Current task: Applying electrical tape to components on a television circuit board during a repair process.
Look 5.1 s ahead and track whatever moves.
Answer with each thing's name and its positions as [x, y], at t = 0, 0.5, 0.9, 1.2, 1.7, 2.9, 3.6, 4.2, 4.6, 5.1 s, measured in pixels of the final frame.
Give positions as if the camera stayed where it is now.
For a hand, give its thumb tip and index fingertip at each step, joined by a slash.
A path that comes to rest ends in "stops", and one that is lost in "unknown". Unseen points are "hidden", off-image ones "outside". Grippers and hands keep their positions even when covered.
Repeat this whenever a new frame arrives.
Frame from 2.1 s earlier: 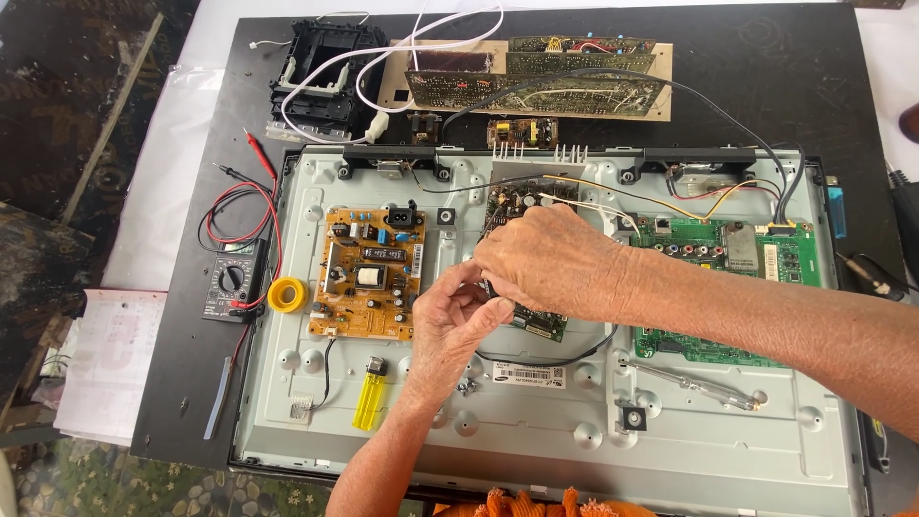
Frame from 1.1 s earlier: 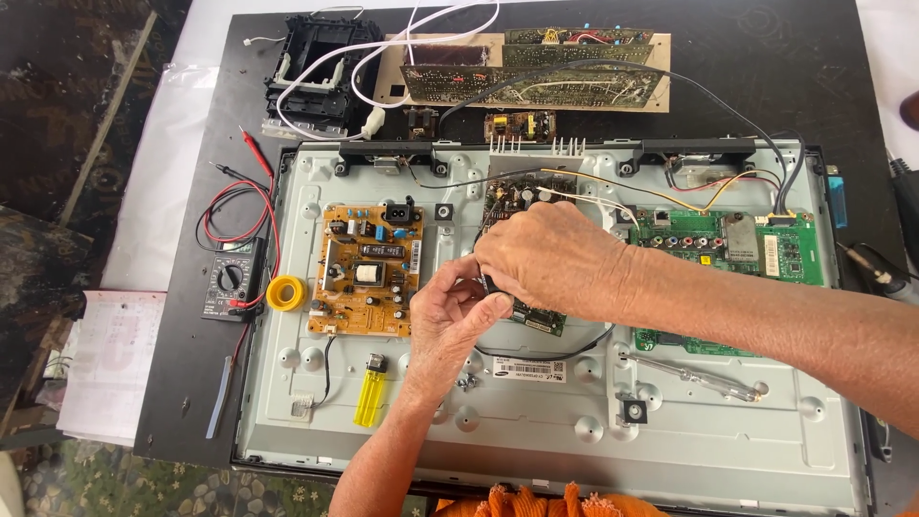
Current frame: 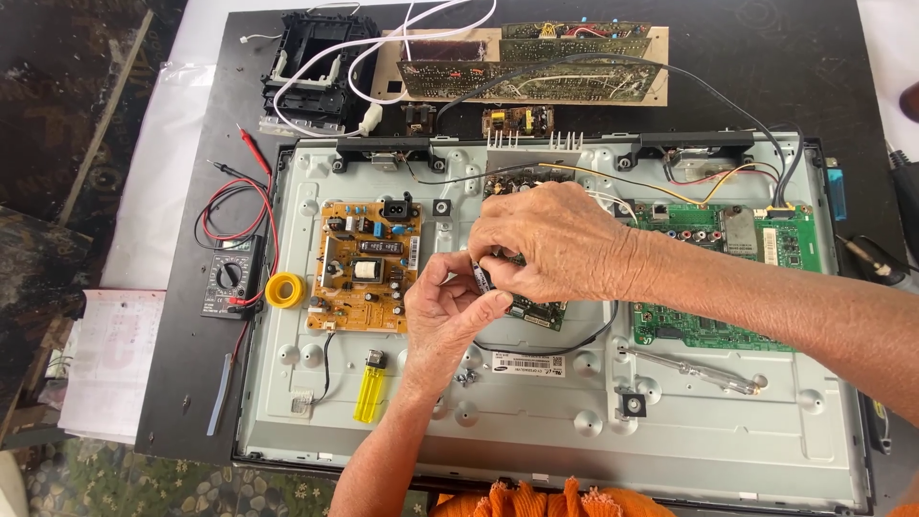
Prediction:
roll of black electrical tape: [482, 279] [488, 287] [487, 284] [492, 289] [491, 290] [491, 280] [499, 287] [505, 288] [517, 293] [529, 309]
thin dark spliced wire: hidden hidden hidden hidden hidden hidden hidden hidden [506, 246] [508, 312]
left hand: [505, 293]/[473, 280] [513, 307]/[466, 289] [517, 302]/[484, 279] [520, 307]/[484, 284] [518, 306]/[485, 285] [509, 294]/[486, 264] [514, 307]/[494, 266] [518, 313]/[494, 266] [535, 320]/[513, 269] [554, 341]/[527, 282]
right hand: [482, 260]/[493, 264] [491, 258]/[507, 263] [498, 263]/[500, 269] [499, 269]/[510, 272] [501, 267]/[510, 269] [487, 257]/[506, 255] [482, 257]/[505, 245] [487, 249]/[508, 237] [508, 247]/[500, 239] [548, 286]/[549, 242]

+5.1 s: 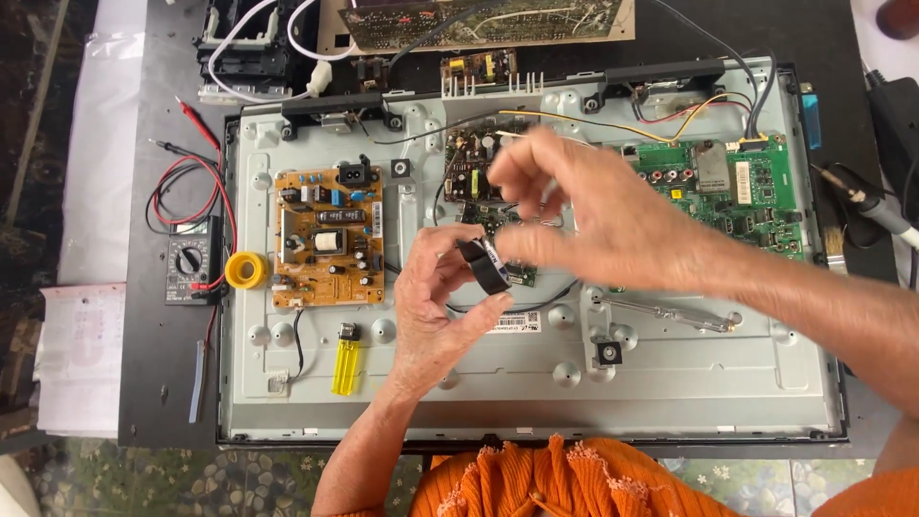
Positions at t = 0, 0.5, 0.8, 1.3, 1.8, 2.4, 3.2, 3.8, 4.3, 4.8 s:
roll of black electrical tape: [484, 266] [511, 284] [511, 296] [518, 299] [519, 297] [522, 306] [523, 310] [401, 329] [341, 348] [371, 329]
left hand: [511, 296]/[481, 237] [526, 317]/[500, 262] [469, 307]/[490, 279] [474, 303]/[482, 303] [480, 312]/[487, 307] [485, 309]/[485, 314] [494, 306]/[495, 309] [385, 310]/[369, 313] [316, 335]/[306, 335] [341, 316]/[331, 315]
right hand: [502, 240]/[501, 193] [515, 318]/[510, 261] [522, 333]/[512, 270] [526, 336]/[513, 271] [528, 334]/[515, 272] [534, 342]/[515, 278] [537, 346]/[516, 278] [673, 380]/[661, 335] [790, 352]/[790, 345] [717, 344]/[725, 332]

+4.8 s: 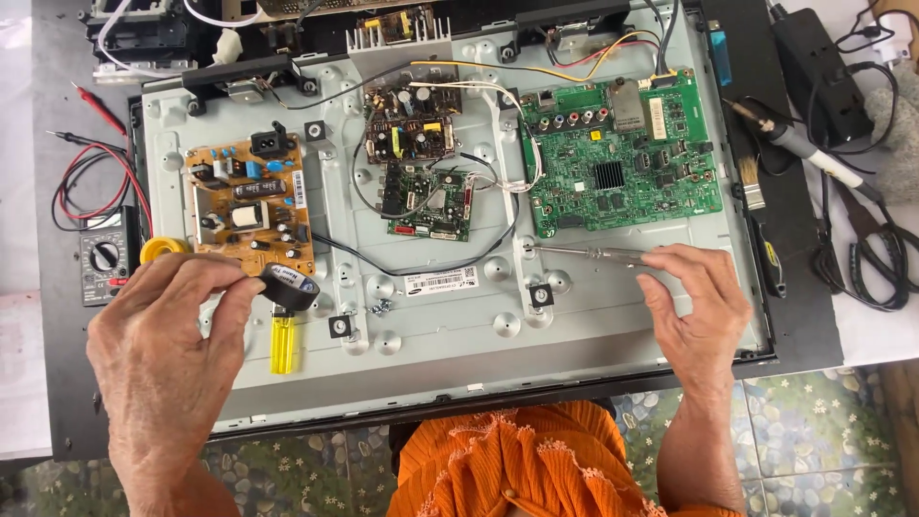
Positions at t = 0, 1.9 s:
roll of black electrical tape: [289, 289] [278, 243]
left hand: [253, 278]/[240, 278] [248, 203]/[221, 232]
right hand: [639, 269]/[646, 256] [731, 169]/[719, 162]

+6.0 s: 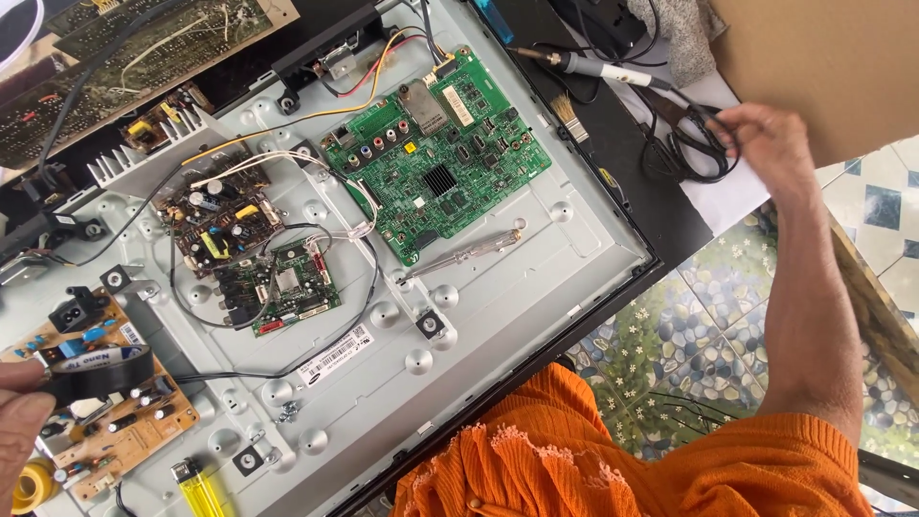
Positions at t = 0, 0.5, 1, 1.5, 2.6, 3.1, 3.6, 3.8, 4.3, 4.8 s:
roll of black electrical tape: [112, 371] [110, 371] [125, 361] [88, 308] [147, 275] [155, 288] [162, 303] [158, 325] [187, 370] [187, 370]
large black-handled scissors: [681, 126] [715, 108] [633, 105] [487, 100] [211, 212] [209, 222] [225, 233] [217, 248] [263, 251] [611, 39]
short strip of black tape: hidden hidden hidden hidden hidden hidden hidden hidden [27, 388] [64, 419]
left hand: [47, 397]/[41, 366] [40, 397]/[37, 369] [25, 398]/[36, 375] outside [48, 264]/[26, 286] [52, 269]/[37, 298] [57, 284]/[49, 313] [39, 305]/[33, 337] outside [62, 421]/[49, 428]
right hand: [722, 115]/[717, 115] [772, 141]/[776, 121] unknown

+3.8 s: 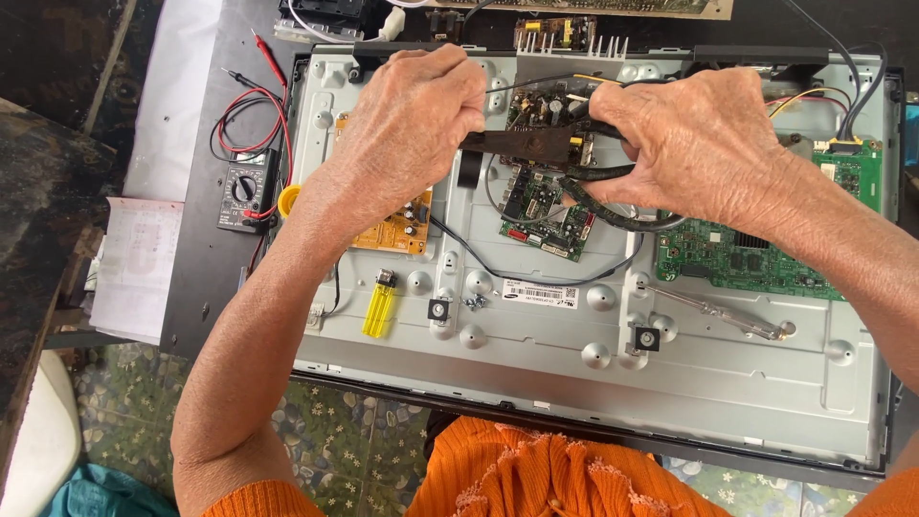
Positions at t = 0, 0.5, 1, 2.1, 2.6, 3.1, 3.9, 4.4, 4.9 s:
roll of black electrical tape: [470, 168] [456, 213] [456, 213] [456, 213] [456, 213] [446, 216] [414, 211] [221, 241] [256, 217]
large black-handled scissors: [566, 148] [597, 175] outside outside hidden hidden hidden hidden hidden
short strip of black tape: hidden [451, 148] [419, 183] [488, 243] [424, 161] [380, 193] [258, 201] [184, 206] [296, 135]
left hand: [471, 101]/[461, 118] [448, 119]/[427, 144] [418, 183]/[409, 181] [483, 245]/[479, 235] [414, 163]/[414, 149] [374, 188]/[367, 164] [303, 220]/[348, 148] [167, 208]/[199, 172] [270, 140]/[290, 105]
right hand: [588, 188]/[628, 130] [628, 224]/[648, 137] outside outside [853, 144]/[867, 139] [452, 239]/[445, 188] [427, 236]/[396, 172] [495, 260]/[463, 199] [601, 269]/[572, 206]

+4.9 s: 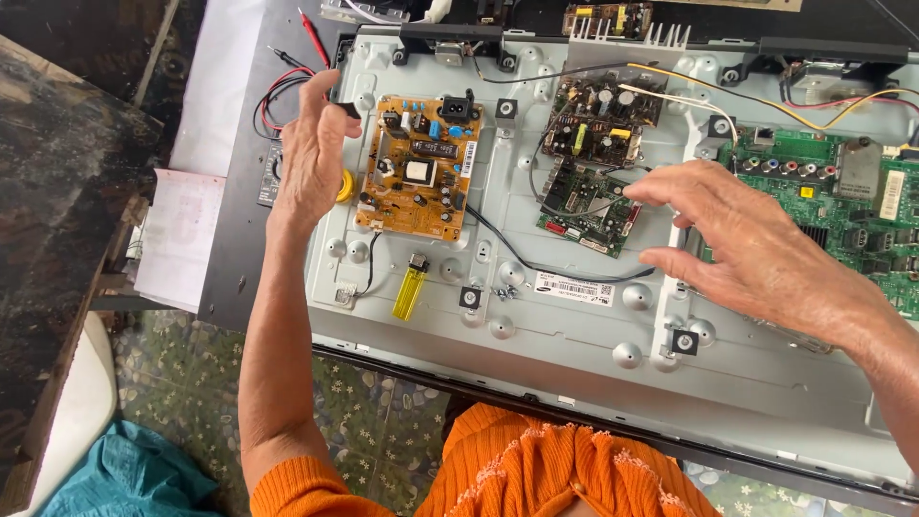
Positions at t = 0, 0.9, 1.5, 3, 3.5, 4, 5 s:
roll of black electrical tape: [308, 189] [372, 147] [376, 139] stops
short strip of black tape: [349, 111] [378, 116] hidden [568, 149] [589, 147] [592, 163] [586, 163]
thin dark spliced wire: [547, 210] [547, 210] hidden [586, 156] [582, 160] [584, 164] [561, 175]
left hand: [326, 114]/[343, 82] [361, 112]/[382, 85] [598, 204]/[602, 193] [561, 131]/[565, 184] [583, 120]/[575, 179] [585, 123]/[576, 182] [577, 137]/[579, 140]
right hand: [651, 263]/[626, 196] [729, 242]/[735, 171] [704, 194]/[705, 169] [612, 147]/[610, 135] [607, 152]/[601, 147] [598, 161]/[599, 150] [600, 161]/[604, 160]

